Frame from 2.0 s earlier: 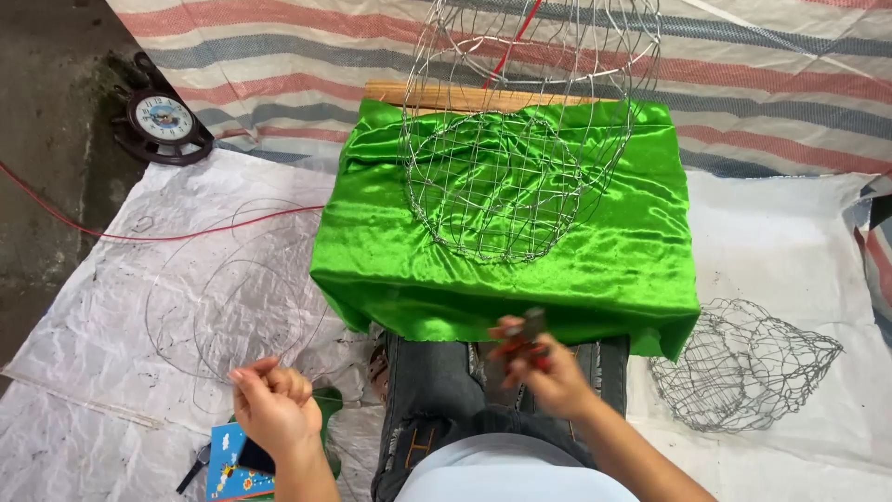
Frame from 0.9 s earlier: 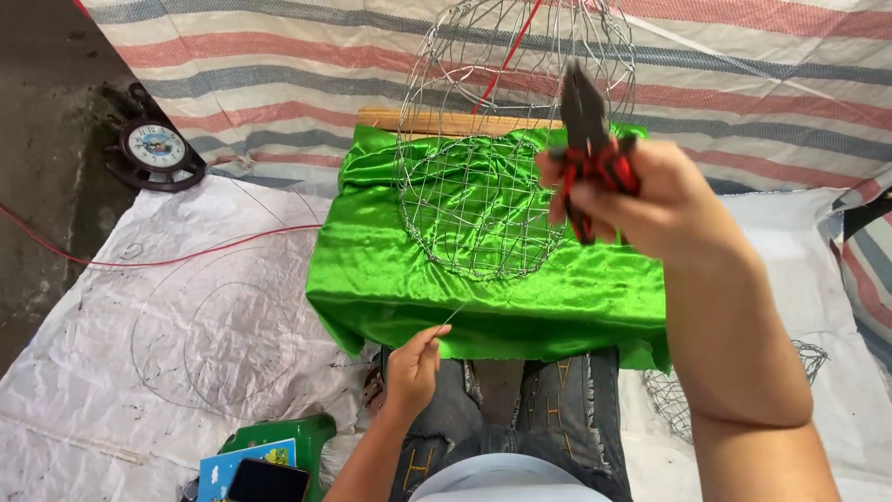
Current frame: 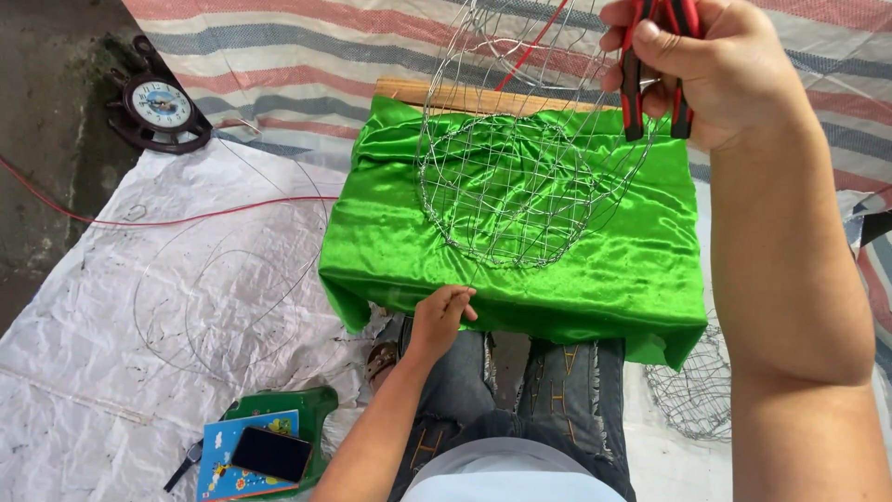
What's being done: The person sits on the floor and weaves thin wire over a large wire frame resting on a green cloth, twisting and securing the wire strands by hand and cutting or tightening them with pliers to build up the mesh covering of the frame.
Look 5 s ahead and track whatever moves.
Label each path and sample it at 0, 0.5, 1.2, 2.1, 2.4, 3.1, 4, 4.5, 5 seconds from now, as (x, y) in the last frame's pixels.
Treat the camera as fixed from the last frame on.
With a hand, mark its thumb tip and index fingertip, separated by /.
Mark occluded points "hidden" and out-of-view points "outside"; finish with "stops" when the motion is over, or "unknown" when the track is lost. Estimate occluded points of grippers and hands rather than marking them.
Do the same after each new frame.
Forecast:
red and black pliers: (658, 35) (644, 40) (647, 11) (667, 63) (820, 138) (548, 384) (526, 355) (528, 367) (540, 398)
thin wire strand: (496, 279) (505, 261) (505, 256) (510, 277) (595, 289) (602, 263) (596, 259) (614, 238) (605, 265)
left hand: (463, 299)/(474, 293) (490, 281)/(489, 284) (480, 284)/(483, 280) (479, 294)/(484, 296) (473, 356)/(484, 351) (513, 339)/(514, 336) (498, 332)/(502, 317) (537, 329)/(542, 316) (551, 326)/(549, 327)
right hand: (637, 35)/(625, 12) (622, 19)/(618, 15) (625, 21)/(609, 7) (667, 28)/(652, 31) (816, 130)/(787, 105) (543, 411)/(539, 384) (516, 375)/(518, 353) (513, 382)/(514, 372) (537, 419)/(533, 409)

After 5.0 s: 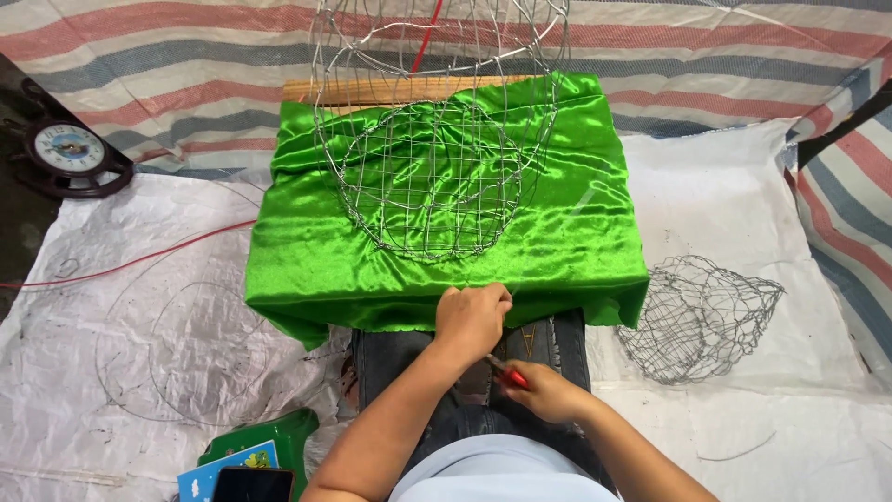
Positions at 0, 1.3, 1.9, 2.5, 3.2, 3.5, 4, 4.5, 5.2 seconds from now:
red and black pliers: (510, 374) (543, 308) (557, 296) (573, 238) (593, 247) stops
large wire frame: (438, 123) (438, 123) (438, 123) (438, 123) (444, 114) (456, 112) (479, 103) (462, 102) (475, 104)
thin wire strand: (546, 230) (408, 222) (410, 232) (441, 291) (489, 242) (508, 227) (490, 200) (504, 173) (513, 159)
left hand: (505, 302)/(503, 304) (424, 242)/(410, 248) (417, 246)/(407, 249) (434, 304)/(431, 309) (418, 238)/(364, 193) (418, 214)/(381, 198) (442, 187)/(445, 190) (422, 188)/(447, 183) (489, 233)/(467, 205)
right hand: (513, 394)/(507, 386) (528, 323)/(522, 313) (540, 306)/(535, 296) (533, 245)/(551, 215) (503, 246)/(482, 235) (512, 234)/(493, 220) (501, 212)/(480, 200) (504, 182)/(488, 182) (518, 168)/(499, 169)

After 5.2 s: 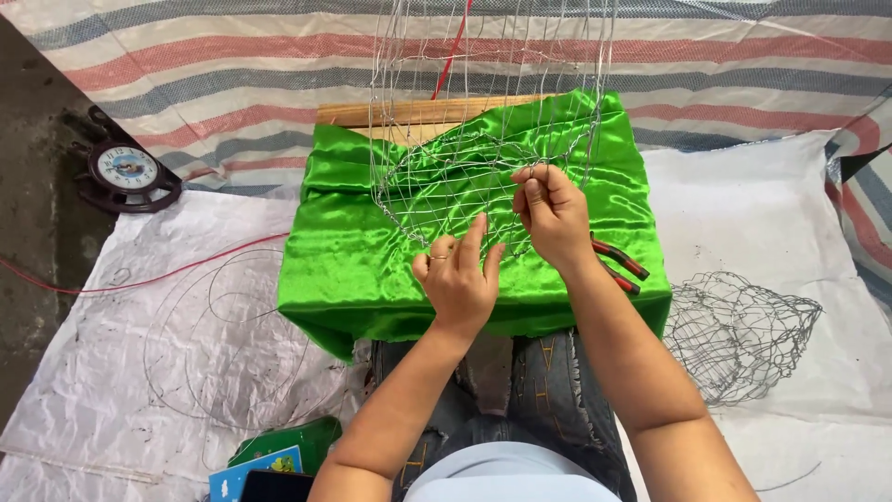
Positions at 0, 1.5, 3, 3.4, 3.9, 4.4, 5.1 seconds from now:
large wire frame: (488, 119) (478, 123) (465, 132) (467, 138) (468, 158) stops
thin wire strand: (527, 170) (578, 156) (517, 242) (504, 249) (505, 265) (507, 297) (377, 204)
left hand: (503, 241)/(482, 214) (475, 248)/(438, 222) (484, 231)/(456, 232) (488, 251)/(460, 245) (487, 305)/(482, 300) (507, 290)/(511, 297) (485, 275)/(488, 278)
right hand: (532, 179)/(513, 180) (575, 165)/(561, 168) (537, 241)/(521, 239) (510, 255)/(500, 244) (515, 267)/(500, 257) (521, 309)/(515, 304) (504, 297)/(497, 294)

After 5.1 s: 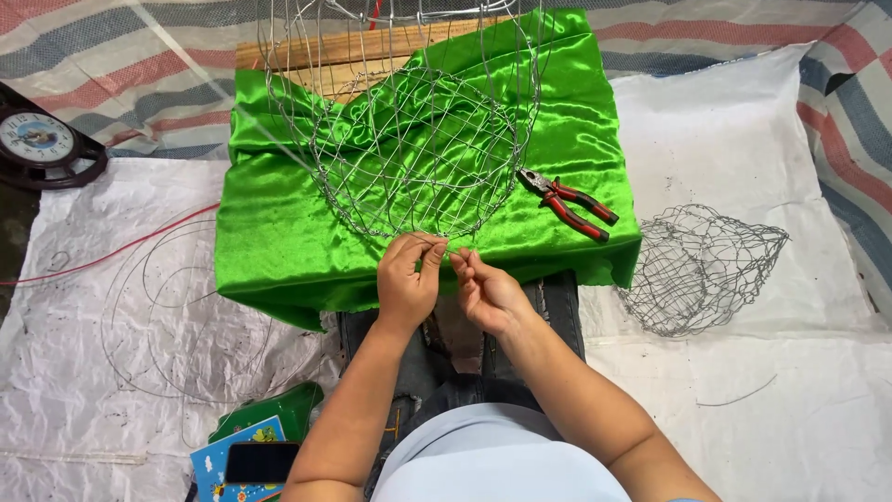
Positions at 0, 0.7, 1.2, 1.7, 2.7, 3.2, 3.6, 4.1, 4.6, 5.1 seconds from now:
thin wire strand: (314, 167) (546, 248) (516, 139) (455, 190) (436, 183) (444, 195) (453, 203) (455, 210) (429, 218) (418, 150)
left hand: (442, 239)/(446, 241) (448, 234)/(453, 211) (459, 220)/(449, 222) (465, 190)/(460, 204) (465, 185)/(464, 207) (470, 199)/(463, 216) (477, 205)/(458, 227) (475, 213)/(463, 231) (463, 240)/(464, 225) (470, 249)/(455, 254)
right hand: (473, 254)/(465, 251) (452, 240)/(448, 240) (450, 235)/(446, 240) (450, 246)/(448, 253) (450, 233)/(455, 237) (460, 240)/(449, 249) (452, 241)/(449, 249) (451, 250)/(455, 249) (464, 233)/(462, 217) (469, 235)/(467, 216)

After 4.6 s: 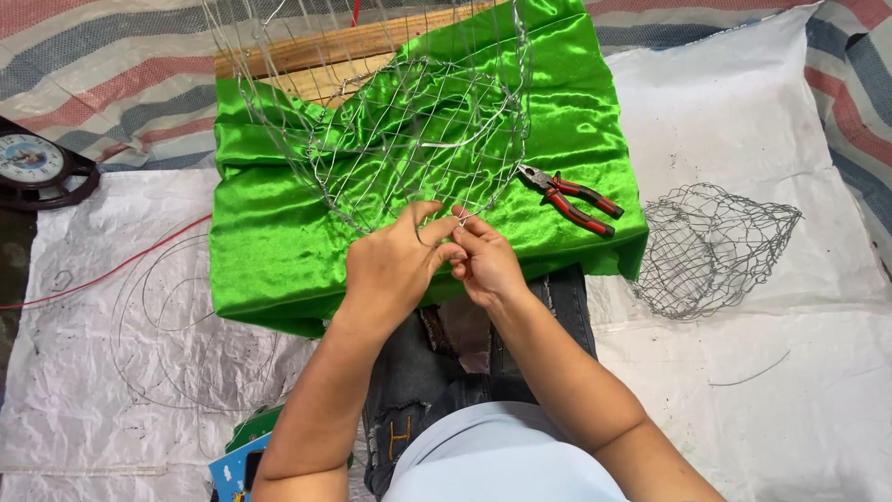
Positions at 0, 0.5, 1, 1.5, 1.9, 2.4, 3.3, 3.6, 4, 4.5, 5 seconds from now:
thin wire strand: (418, 216) (402, 144) (449, 215) (437, 221) (368, 220) (360, 137) (357, 151) (379, 161) (443, 228) (462, 221) (515, 110)
left hand: (452, 240)/(453, 223) (462, 246)/(447, 251) (457, 243)/(458, 221) (457, 239)/(447, 225) (454, 236)/(443, 232) (453, 246)/(440, 238) (453, 243)/(444, 236) (449, 240)/(439, 241) (449, 243)/(438, 246) (448, 230)/(438, 233) (446, 232)/(435, 237)
right hand: (457, 227)/(453, 210) (462, 227)/(460, 207) (463, 216)/(454, 211) (447, 237)/(449, 222) (447, 237)/(452, 227) (446, 244)/(454, 227) (445, 241)/(459, 231) (445, 241)/(458, 232) (448, 247)/(458, 234) (462, 240)/(456, 240) (457, 232)/(455, 232)

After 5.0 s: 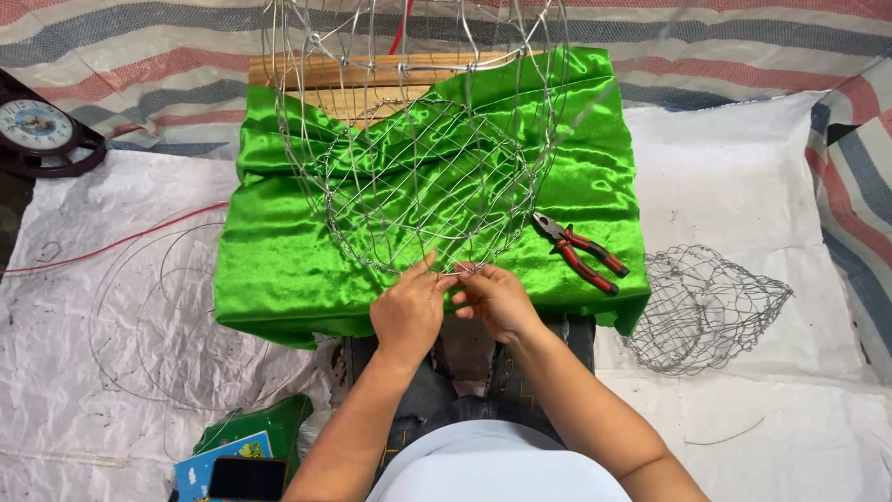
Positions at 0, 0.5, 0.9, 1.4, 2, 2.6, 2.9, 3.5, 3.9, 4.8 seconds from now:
large wire frame: (418, 128) (425, 129) (426, 129) (424, 115) (438, 96) (437, 91) (441, 104) (441, 108) (432, 121) (427, 134)
thin wire strand: (537, 167) (530, 175) (541, 163) (610, 75) (659, 125) (640, 120) (589, 29) (455, 269) (415, 397) (349, 383)
left hand: (456, 277)/(443, 280) (455, 281)/(441, 278) (452, 278)/(440, 283) (444, 274)/(445, 276) (447, 284)/(446, 287) (446, 283)/(444, 278) (448, 287)/(447, 283) (446, 273)/(442, 272) (431, 294)/(428, 279) (424, 298)/(432, 303)
right hand: (463, 274)/(460, 273) (463, 276)/(462, 276) (461, 290)/(457, 288) (451, 406)/(450, 406) (453, 376)/(444, 391) (454, 376)/(438, 374) (457, 376)/(444, 372) (462, 289)/(452, 296) (457, 297)/(439, 296) (457, 285)/(457, 280)

